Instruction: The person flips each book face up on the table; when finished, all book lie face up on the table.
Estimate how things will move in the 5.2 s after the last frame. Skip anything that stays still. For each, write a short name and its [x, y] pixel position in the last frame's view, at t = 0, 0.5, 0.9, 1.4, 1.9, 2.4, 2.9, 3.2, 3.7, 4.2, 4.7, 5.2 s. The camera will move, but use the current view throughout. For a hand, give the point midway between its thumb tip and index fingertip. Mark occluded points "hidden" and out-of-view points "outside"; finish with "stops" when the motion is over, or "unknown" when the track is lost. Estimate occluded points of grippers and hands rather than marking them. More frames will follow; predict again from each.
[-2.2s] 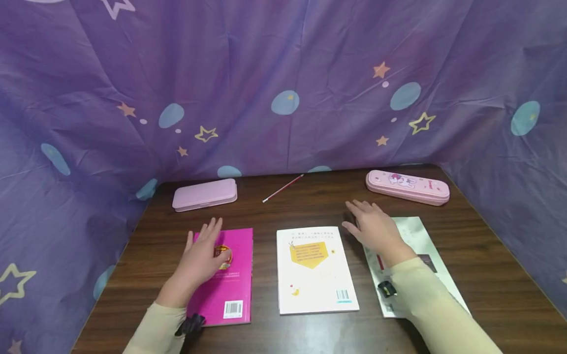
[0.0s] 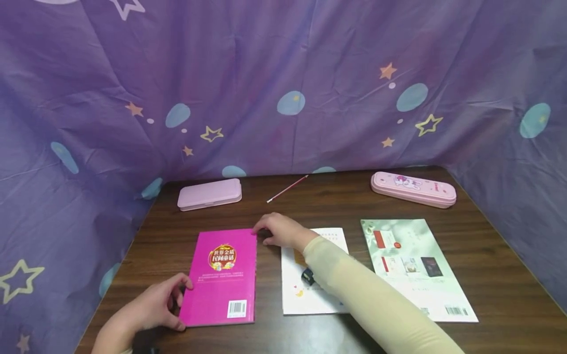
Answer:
magenta fairy-tale book: [222, 275] [222, 276] [221, 274] [217, 266] [212, 247] [210, 233] [211, 226] [209, 226] [215, 235] [219, 245] [223, 257] [225, 262]
left hand: [200, 305] [200, 305] [197, 306] [193, 299] [179, 274] [171, 254] [169, 244] [166, 241] [172, 250] [181, 264] [189, 277] [194, 288]
right hand: [266, 236] [260, 235] [258, 234] [262, 230] [267, 224] [269, 214] [272, 207] [271, 209] [272, 212] [269, 222] [268, 230] [265, 230]

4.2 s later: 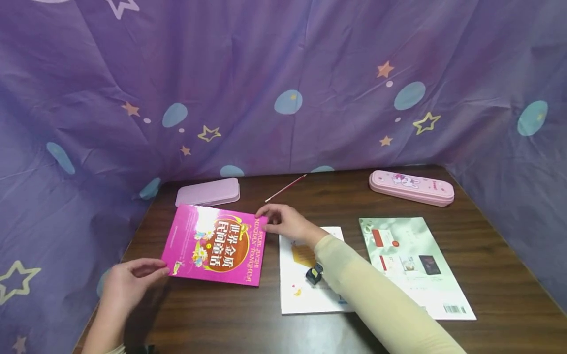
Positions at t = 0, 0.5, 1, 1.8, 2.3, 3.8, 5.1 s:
magenta fairy-tale book: [217, 245] [221, 257] [223, 262] stops
left hand: [178, 264] [187, 277] [192, 288] [197, 255] [198, 245] [190, 270] [193, 296]
right hand: [268, 221] [266, 229] [263, 230] [269, 241] [272, 260] [271, 243] [260, 224]

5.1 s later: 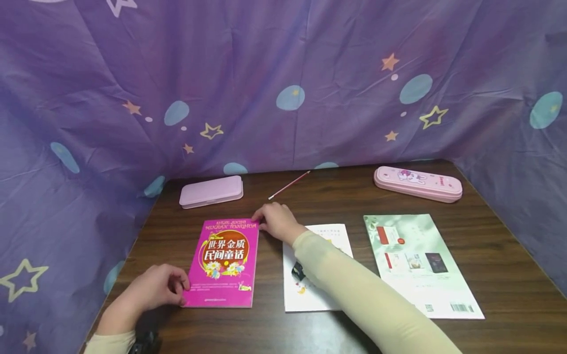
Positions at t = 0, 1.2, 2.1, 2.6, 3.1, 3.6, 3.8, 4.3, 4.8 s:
white picture book with orange bear: [319, 265] [319, 265] [319, 265] [319, 268] [316, 268] [313, 259] [311, 251] [310, 238] [308, 228]
left hand: [196, 294] [286, 270] [300, 295] [296, 298] [292, 297] [285, 289] [280, 278] [274, 259] [268, 250]
right hand: [263, 222] [327, 230] [350, 231] [349, 232] [350, 234] [351, 227] [353, 220] [359, 208] [363, 206]

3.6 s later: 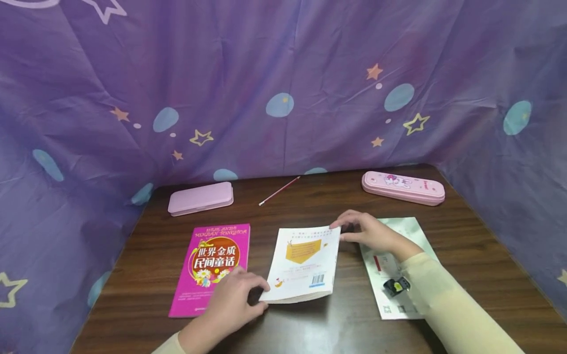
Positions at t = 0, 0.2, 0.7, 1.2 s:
white picture book with orange bear: [304, 263] [302, 255] [301, 242] [299, 232]
left hand: [277, 294] [271, 283] [266, 264] [260, 254]
right hand: [341, 231] [343, 223] [348, 211] [351, 210]

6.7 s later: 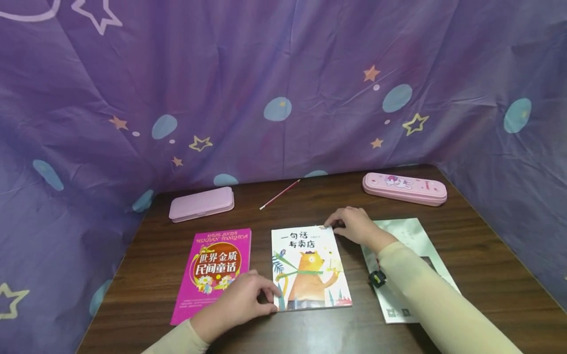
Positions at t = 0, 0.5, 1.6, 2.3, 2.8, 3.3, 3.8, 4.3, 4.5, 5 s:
white magazine with pale green back: [408, 267] [408, 267] [408, 267] [408, 267] [410, 267] [409, 265] [408, 258] [406, 241] [408, 233] [405, 216]
left hand: [287, 299] [294, 288] [375, 296] [395, 312] [392, 308] [390, 307] [383, 297] [373, 273] [374, 265] [366, 249]
right hand: [336, 227] [351, 227] [428, 226] [425, 230] [426, 228] [429, 227] [429, 223] [439, 209] [441, 199] [447, 192]

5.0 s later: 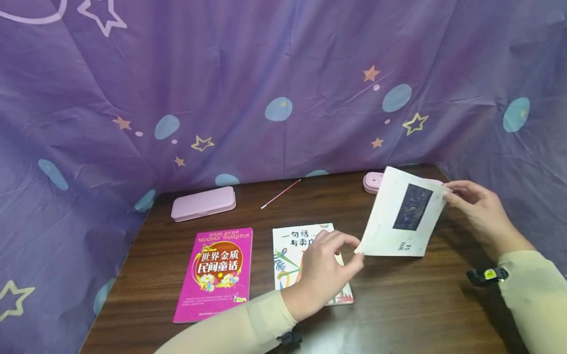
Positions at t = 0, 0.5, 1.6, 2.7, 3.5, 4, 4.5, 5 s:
white magazine with pale green back: [405, 214] [402, 235] [402, 252] [405, 252] [405, 252] [403, 251] [405, 256] [406, 262]
left hand: [366, 247] [364, 254] [377, 287] [356, 234] [359, 237] [357, 245] [362, 264] [375, 287]
right hand: [447, 191] [441, 208] [420, 219] [450, 254] [455, 261] [455, 250] [446, 235] [431, 227]

